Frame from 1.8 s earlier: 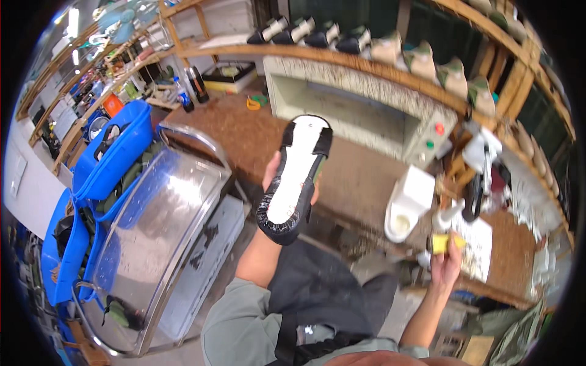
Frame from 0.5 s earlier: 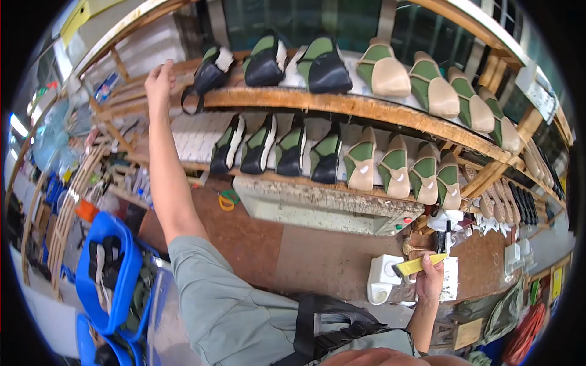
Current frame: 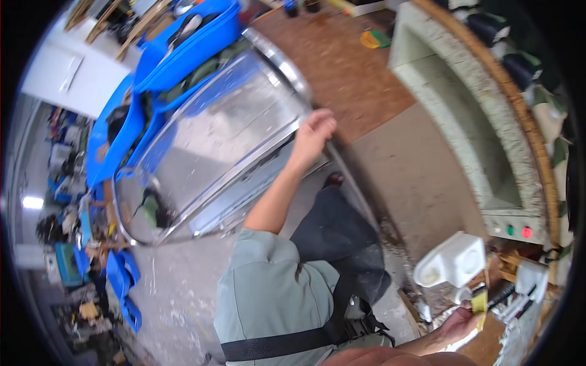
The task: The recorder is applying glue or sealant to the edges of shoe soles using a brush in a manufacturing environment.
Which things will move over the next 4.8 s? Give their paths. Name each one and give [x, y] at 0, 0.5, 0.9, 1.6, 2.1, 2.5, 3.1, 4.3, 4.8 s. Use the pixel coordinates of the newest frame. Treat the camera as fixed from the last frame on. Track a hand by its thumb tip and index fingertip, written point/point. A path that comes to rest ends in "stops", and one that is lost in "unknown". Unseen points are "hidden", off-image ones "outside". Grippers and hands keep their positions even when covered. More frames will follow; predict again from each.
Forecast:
black sandal on green last: [154, 210] [150, 205] [155, 207] [351, 318] [350, 330] [352, 335] [353, 335] [352, 333] [352, 323]
yellow glue brush: [479, 307] [426, 269] [402, 275] [431, 298] [422, 336] [420, 341] [418, 328] [424, 344] [420, 306]
left hand: [331, 123]/[331, 116] [160, 208]/[143, 217] [155, 215]/[155, 207] [310, 332]/[339, 308] [337, 320]/[338, 319] [334, 321]/[331, 321] [331, 337]/[337, 334] [328, 322]/[329, 321] [344, 313]/[359, 302]
right hand: [482, 317]/[484, 301] [425, 281]/[423, 265] [405, 284]/[397, 273] [434, 308]/[410, 319] [424, 334]/[418, 336] [414, 337]/[423, 335] [434, 323]/[417, 331] [421, 341]/[425, 344] [427, 314]/[405, 329]

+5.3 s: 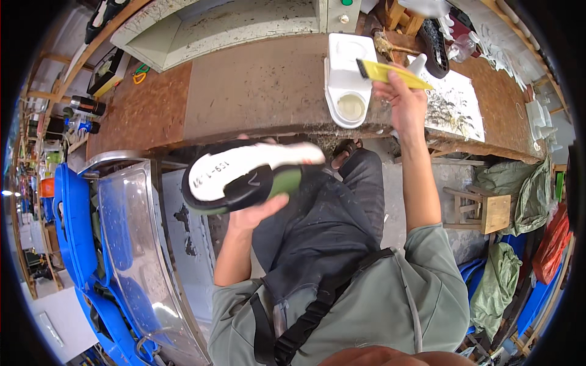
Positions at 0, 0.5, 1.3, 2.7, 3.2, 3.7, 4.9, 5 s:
black sandal on green last: [252, 175] [298, 151] [308, 162] [327, 210] [321, 213] [323, 213] stops
yellow glue brush: [394, 75] [379, 110] [375, 113] [390, 224] [382, 216] [392, 232] [408, 213] [405, 230]
left hand: [285, 199]/[261, 143] [318, 147]/[293, 117] [312, 164]/[283, 157] [330, 228]/[317, 245] [323, 221]/[314, 236] [330, 221]/[325, 233] [332, 221]/[336, 236] [332, 221]/[334, 234]
right hand: [387, 73]/[381, 64] [376, 111]/[374, 106] [373, 110]/[371, 111] [387, 235]/[390, 216] [385, 226]/[385, 205] [399, 242]/[399, 223] [410, 219]/[405, 204] [411, 242]/[406, 227]

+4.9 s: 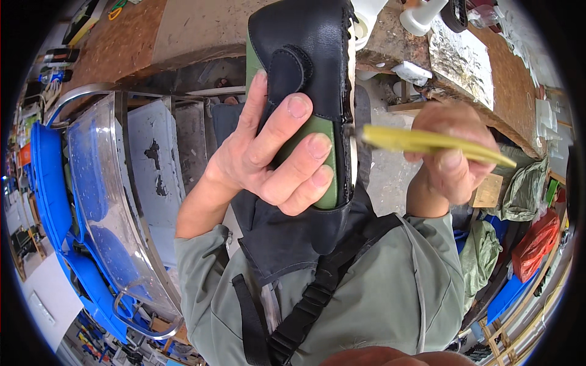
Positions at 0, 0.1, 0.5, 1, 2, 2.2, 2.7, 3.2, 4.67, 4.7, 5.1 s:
black sandal on green last: [309, 126] [308, 123] [307, 121] [304, 112] [287, 61] [293, 57] [281, 59] [290, 87] [335, 131] [336, 132] [342, 136]
yellow glue brush: [432, 144] [426, 168] [427, 147] [420, 36] [381, 38] [375, 42] [379, 78] [381, 177] [426, 174] [427, 174] [433, 168]
left hand: [318, 143]/[324, 161] [319, 143]/[322, 158] [313, 138]/[314, 161] [313, 116]/[276, 142] [266, 61]/[270, 41] [289, 61]/[278, 35] [293, 72]/[258, 47] [294, 80]/[264, 61] [338, 144]/[310, 69] [340, 146]/[312, 72] [346, 183]/[338, 99]
right hand: [435, 153]/[429, 131] [433, 187]/[429, 163] [430, 170]/[430, 141] [421, 37]/[415, 19] [376, 33]/[375, 34] [380, 34]/[372, 30] [374, 82]/[375, 63] [376, 193]/[382, 158] [435, 194]/[433, 155] [435, 193]/[434, 154] [444, 197]/[437, 151]

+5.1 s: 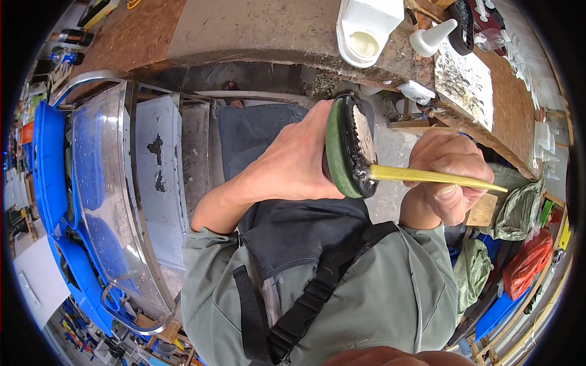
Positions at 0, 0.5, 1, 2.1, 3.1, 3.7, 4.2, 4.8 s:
black sandal on green last: [350, 146] [356, 149] [360, 153] [310, 105] [337, 110] [259, 67] [297, 74] [318, 77]
yellow glue brush: [432, 178] [434, 175] [444, 181] [445, 162] [466, 162] [398, 57] [393, 56] [392, 38]
left hand: [350, 190]/[349, 112] [346, 210]/[363, 163] [347, 218]/[365, 187] [296, 90]/[284, 58] [338, 155]/[330, 87] [205, 48]/[256, 31] [289, 63]/[296, 54] [313, 113]/[312, 49]
right hand: [442, 203]/[437, 163] [443, 203]/[437, 164] [448, 202]/[447, 172] [449, 182]/[449, 147] [470, 189]/[471, 157] [393, 55]/[391, 52] [388, 51]/[385, 50] [394, 41]/[397, 27]

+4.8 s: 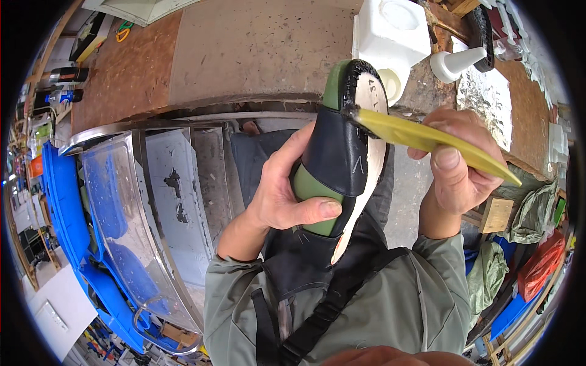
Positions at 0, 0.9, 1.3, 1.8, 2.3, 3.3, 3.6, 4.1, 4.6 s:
black sandal on green last: [341, 165] [350, 195] [325, 155] [336, 137] [343, 177] [339, 242] [338, 261] [341, 268] [336, 265]
yellow glue brush: [430, 140] [456, 128] [420, 95] [424, 97] [430, 179] [421, 282] [435, 269] [444, 276] [452, 290]
left hand: [337, 215]/[332, 120] [344, 242]/[344, 141] [312, 137]/[321, 115] [334, 135]/[330, 101] [344, 173]/[336, 113] [344, 249]/[327, 160] [348, 277]/[332, 184] [340, 296]/[335, 199] [336, 305]/[321, 203]
right hand: [433, 149]/[439, 121] [463, 134]/[458, 119] [414, 93]/[412, 90] [429, 89]/[422, 88] [434, 198]/[438, 170] [420, 293]/[428, 277] [430, 284]/[448, 264] [446, 284]/[454, 262] [463, 298]/[465, 283]

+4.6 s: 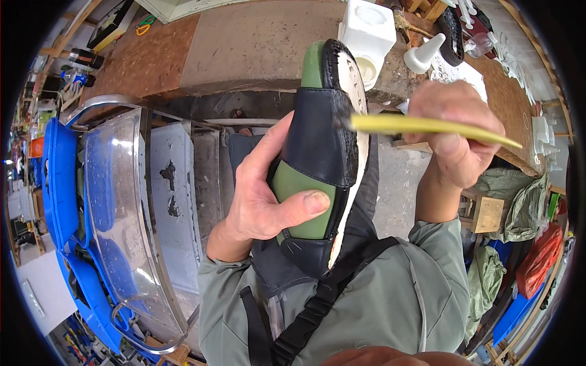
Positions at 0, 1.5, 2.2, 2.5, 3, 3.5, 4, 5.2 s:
black sandal on green last: [322, 160] [282, 132] [285, 90] [291, 84] [297, 120] [315, 155] [328, 179] [278, 147]
yellow glue brush: [428, 127] [420, 89] [389, 76] [386, 90] [381, 158] [389, 214] [389, 221] [420, 218]
left hand: [325, 201]/[307, 112] [239, 110]/[271, 89] [260, 74]/[279, 70] [265, 67]/[279, 61] [249, 80]/[278, 70] [287, 104]/[317, 105] [319, 126]/[345, 133] [228, 106]/[273, 84]
right hand: [445, 137]/[433, 111] [427, 82]/[417, 78] [384, 73]/[381, 74] [392, 84]/[385, 83] [379, 173]/[380, 152] [389, 230]/[384, 202] [397, 246]/[388, 213] [445, 225]/[428, 219]

